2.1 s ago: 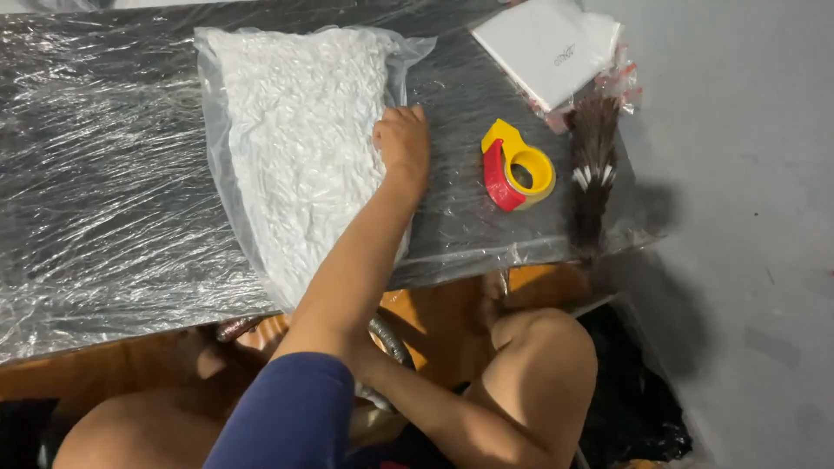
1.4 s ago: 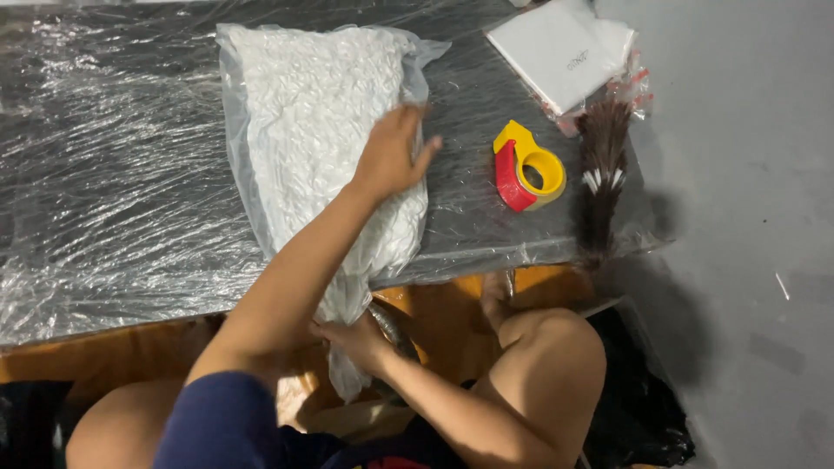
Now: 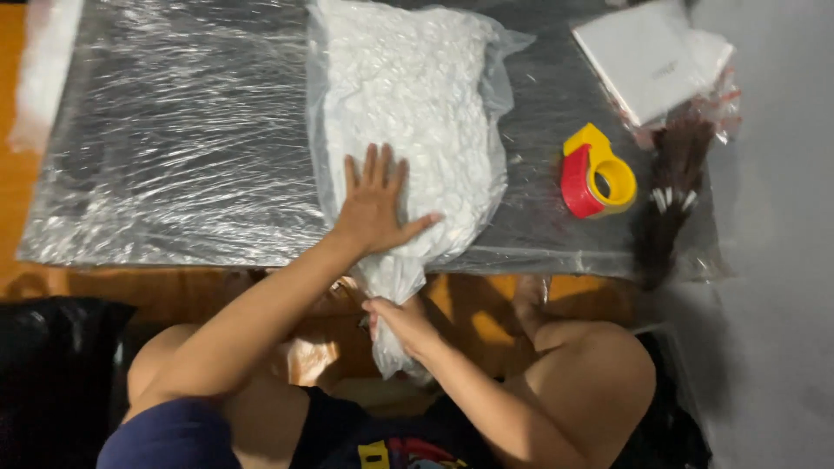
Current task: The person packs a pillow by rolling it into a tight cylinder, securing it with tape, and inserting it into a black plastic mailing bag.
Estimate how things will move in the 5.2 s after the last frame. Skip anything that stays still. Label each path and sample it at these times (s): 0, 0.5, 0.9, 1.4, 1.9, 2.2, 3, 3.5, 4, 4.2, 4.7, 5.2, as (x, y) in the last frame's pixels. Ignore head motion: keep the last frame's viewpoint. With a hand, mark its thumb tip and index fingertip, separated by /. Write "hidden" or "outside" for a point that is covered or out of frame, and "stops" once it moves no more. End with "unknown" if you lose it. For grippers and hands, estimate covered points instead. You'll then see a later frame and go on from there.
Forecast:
white pillow in clear plastic bag: (409, 130) (411, 139) (415, 140) (417, 137) (415, 159) (408, 161) (414, 153) (416, 151) (407, 163) (411, 162) (416, 154) (417, 151)
silver vacuum hose with white nozzle: hidden (320, 291) (315, 291) (313, 285) (346, 291) (345, 296) (333, 307) (343, 307) (333, 308) (331, 309) (332, 314) (329, 317)
left hand: (441, 220)/(406, 163) (441, 231)/(407, 171) (441, 229)/(408, 170) (442, 225)/(408, 168) (360, 184)/(340, 187) (361, 182)/(346, 198) (384, 280)/(392, 293) (398, 305)/(393, 309) (390, 299)/(386, 305) (395, 301)/(382, 304) (347, 324)/(410, 351) (395, 348)/(384, 323)
right hand: (366, 305)/(373, 304) (378, 309)/(382, 311) (383, 306)/(387, 303) (385, 302)/(393, 290) (383, 296)/(380, 296) (375, 293)/(380, 297) (377, 284)/(385, 288) (374, 280)/(381, 294) (369, 285)/(364, 286) (373, 278)/(372, 280) (382, 250)/(383, 265) (383, 227)/(383, 245)

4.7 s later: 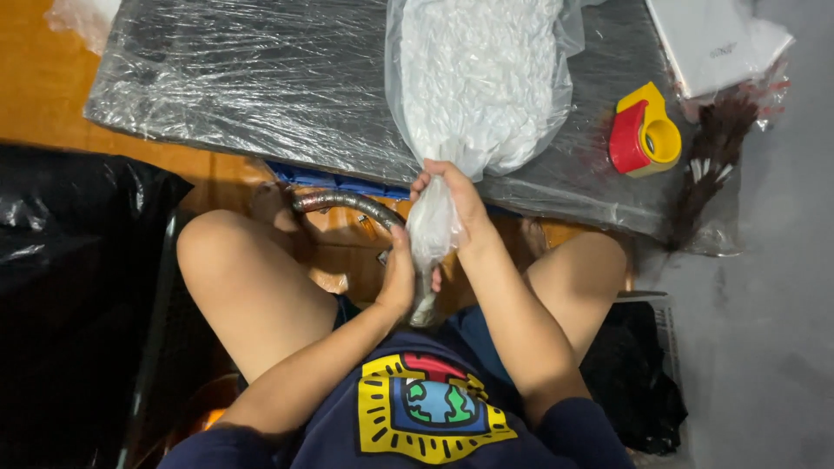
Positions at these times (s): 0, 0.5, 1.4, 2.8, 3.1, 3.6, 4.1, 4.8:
white pillow in clear plastic bag: (480, 68) (481, 65) (498, 30) (488, 48) (492, 41) (464, 64) (447, 107) (467, 128)
silver vacuum hose with white nozzle: (377, 210) (371, 215) (343, 231) (378, 209) (381, 209) (365, 222) (368, 136) (368, 136)
left hand: (389, 222)/(440, 260) (432, 250)/(418, 232) (416, 282)/(401, 275) (475, 213)/(472, 215) (475, 211)/(473, 215) (472, 214)/(471, 210) (287, 337)/(287, 334) outside
right hand: (427, 162)/(425, 178) (432, 139)/(429, 158) (469, 100)/(480, 120) (457, 163)/(475, 173) (462, 157)/(478, 168) (441, 181)/(462, 190) (443, 174)/(462, 171) (461, 162)/(491, 160)

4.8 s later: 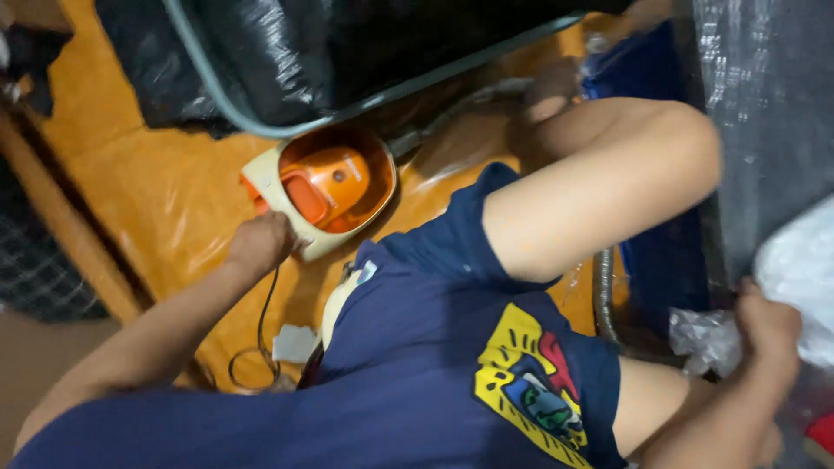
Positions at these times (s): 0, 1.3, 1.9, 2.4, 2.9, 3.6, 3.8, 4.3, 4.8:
white pillow in clear plastic bag: (801, 274) outside outside outside outside outside outside outside outside
left hand: (300, 241)/(276, 231) outside outside outside outside outside outside (811, 336)/outside outside
right hand: (749, 283)/(764, 311) (786, 308)/(757, 323) (765, 281)/(758, 283) (733, 299)/(714, 313) (756, 304)/(731, 316) (777, 306)/(751, 297) (793, 306)/(782, 292) (738, 300)/(736, 293) (773, 293)/(733, 301)

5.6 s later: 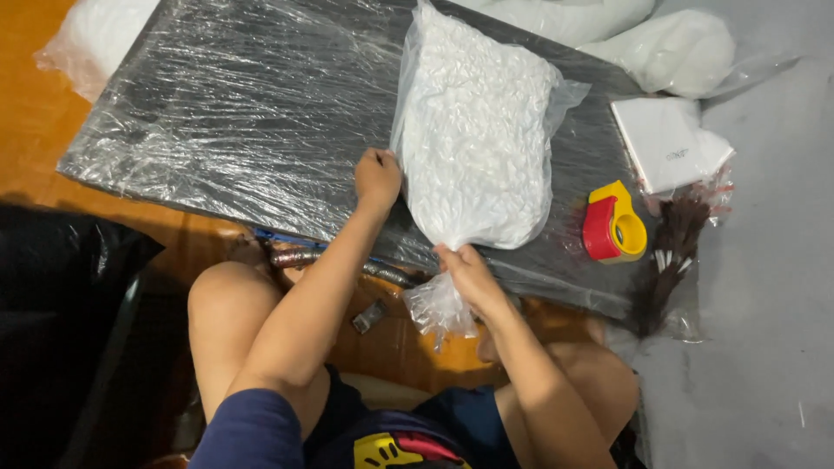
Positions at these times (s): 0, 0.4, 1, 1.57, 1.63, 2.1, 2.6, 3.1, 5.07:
white pillow in clear plastic bag: (477, 133) (466, 130) (468, 136) (461, 142) (460, 139) (454, 152) (447, 165) (456, 153) (450, 152)
left hand: (385, 152)/(389, 158) (386, 145)/(388, 153) (387, 112)/(377, 119) (383, 56)/(378, 65) (377, 53)/(375, 64) (386, 22)/(382, 32) (474, 30)/(441, 33) (462, 38)/(453, 39) unknown
right hand: (441, 243)/(441, 262) (442, 242)/(440, 254) (427, 258)/(424, 274) (434, 267)/(423, 274) (433, 268)/(424, 279) (430, 295)/(422, 298) (430, 299)/(421, 294) (428, 299)/(420, 294) (429, 286)/(420, 290)

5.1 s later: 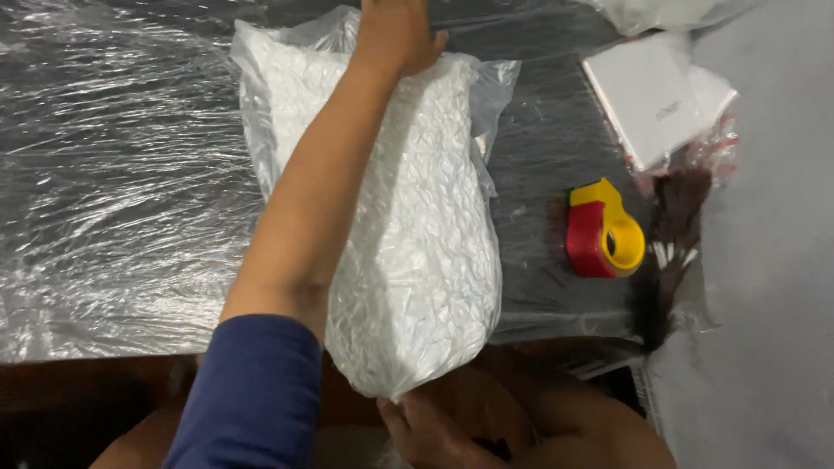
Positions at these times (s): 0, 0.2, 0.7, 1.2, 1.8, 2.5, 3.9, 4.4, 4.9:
white pillow in clear plastic bag: (388, 208) (383, 210) (388, 199) (393, 211) (410, 190) (405, 187) (406, 222) (411, 216) (403, 198)
right hand: (387, 408)/(381, 404) (389, 404)/(385, 390) (375, 407)/(376, 415) (356, 401)/(357, 385) (386, 335)/(400, 339) (399, 354)/(414, 343) (387, 378)/(376, 356) (387, 365)/(395, 353) (408, 366)/(407, 348)

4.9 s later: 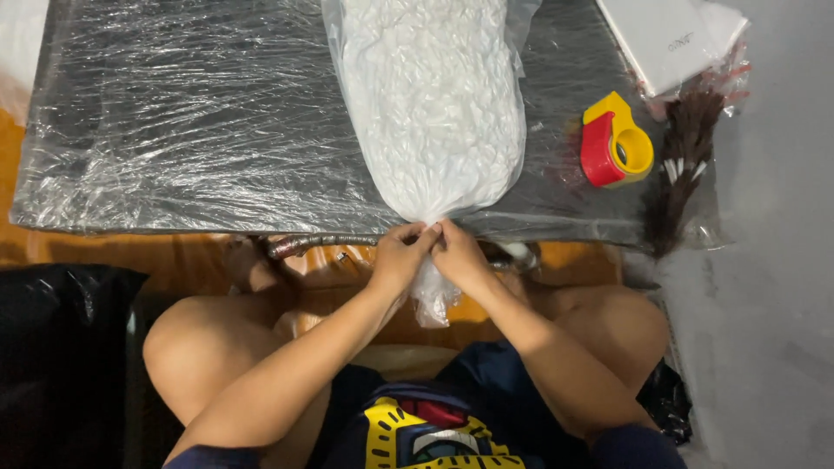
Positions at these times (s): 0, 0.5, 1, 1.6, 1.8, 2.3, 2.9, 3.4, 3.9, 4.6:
white pillow in clear plastic bag: (427, 94) (424, 91) (428, 94) (428, 105) (431, 102) (428, 90) (431, 94) (422, 102) (406, 111) (393, 123)
red and yellow tape dispenser: (615, 145) (615, 145) (615, 145) (615, 145) (615, 145) (619, 129) (622, 131) (605, 156) (497, 203) (434, 230)
left hand: (441, 231)/(428, 231) (437, 230)/(435, 232) (423, 231)/(420, 229) (429, 229)/(420, 226) (429, 230)/(429, 231) (401, 222)/(408, 233) (405, 219)/(416, 236) (407, 223)/(418, 233) (396, 212)/(407, 217) (369, 210)/(401, 216)
right hand: (432, 242)/(431, 235) (435, 270)/(441, 238) (433, 260)/(426, 237) (414, 298)/(423, 256) (427, 297)/(430, 256) (597, 147)/(624, 142) (609, 143)/(626, 141) (646, 150)/(630, 140) (539, 199)/(517, 189) (455, 220)/(447, 217)

